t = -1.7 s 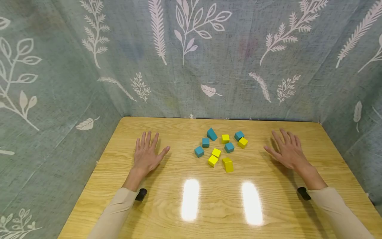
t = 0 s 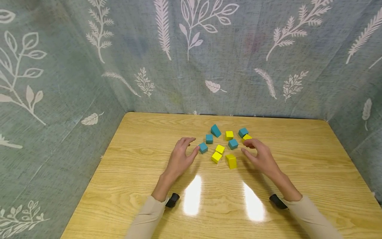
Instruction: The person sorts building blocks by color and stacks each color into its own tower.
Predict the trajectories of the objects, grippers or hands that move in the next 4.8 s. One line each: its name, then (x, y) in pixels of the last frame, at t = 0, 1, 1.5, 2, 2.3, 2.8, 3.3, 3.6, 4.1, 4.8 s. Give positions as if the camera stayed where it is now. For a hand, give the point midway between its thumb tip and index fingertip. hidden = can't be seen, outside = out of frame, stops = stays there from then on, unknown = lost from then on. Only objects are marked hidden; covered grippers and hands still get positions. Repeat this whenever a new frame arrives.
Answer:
yellow cube: (217, 157) (217, 157) (216, 159) (211, 164) (206, 165) (197, 170) (190, 172) (187, 171) (184, 169) (184, 169)
left hand: (193, 144) (212, 158) (212, 161) (208, 165) (204, 166) (195, 172) (187, 175) (183, 174) (180, 172) (180, 172)
right hand: (239, 147) (216, 157) (212, 161) (208, 166) (204, 168) (195, 172) (187, 175) (184, 174) (181, 171) (193, 161)

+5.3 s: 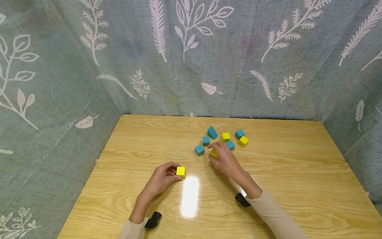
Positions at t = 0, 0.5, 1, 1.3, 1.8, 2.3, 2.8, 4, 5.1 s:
yellow cube: (214, 153) (215, 152) (211, 156) (206, 161) (196, 169) (190, 172) stops
right hand: (204, 153) (210, 152) (207, 157) (202, 163) (192, 171) (185, 174) (184, 175) (191, 160) (217, 136)

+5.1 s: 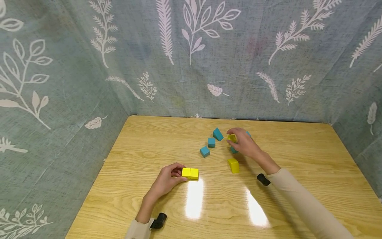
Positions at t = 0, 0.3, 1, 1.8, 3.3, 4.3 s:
yellow cube: (232, 138) (231, 138) (230, 137) (228, 140) (201, 166) (187, 170)
right hand: (223, 138) (225, 138) (224, 138) (222, 141) (192, 168) (178, 173)

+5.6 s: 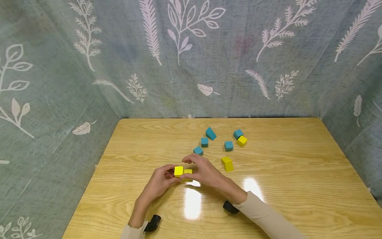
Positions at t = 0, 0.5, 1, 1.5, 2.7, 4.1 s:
yellow cube: (242, 141) (242, 141) (242, 141) (242, 141) (242, 141) (216, 153)
right hand: (177, 170) (193, 161) (211, 152) (229, 143) (240, 143) (212, 154)

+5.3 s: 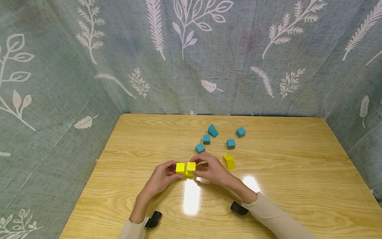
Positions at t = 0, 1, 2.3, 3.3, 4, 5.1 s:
yellow triangular block: (229, 161) (229, 161) (230, 161) (206, 156) (187, 162) (185, 166)
right hand: (187, 169) (199, 165) (224, 161) (202, 157) (183, 164) (178, 166)

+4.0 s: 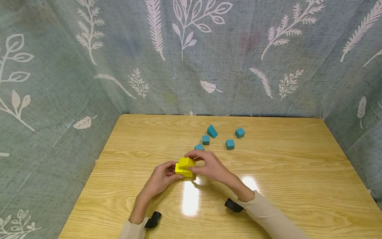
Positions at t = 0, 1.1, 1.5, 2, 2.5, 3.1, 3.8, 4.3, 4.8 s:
left hand: (178, 172) (178, 171) (178, 165) (190, 160) (209, 157) (224, 153) (225, 144) stops
right hand: (182, 164) (178, 166) (183, 164) (196, 159) (215, 157) (228, 151) (229, 143) stops

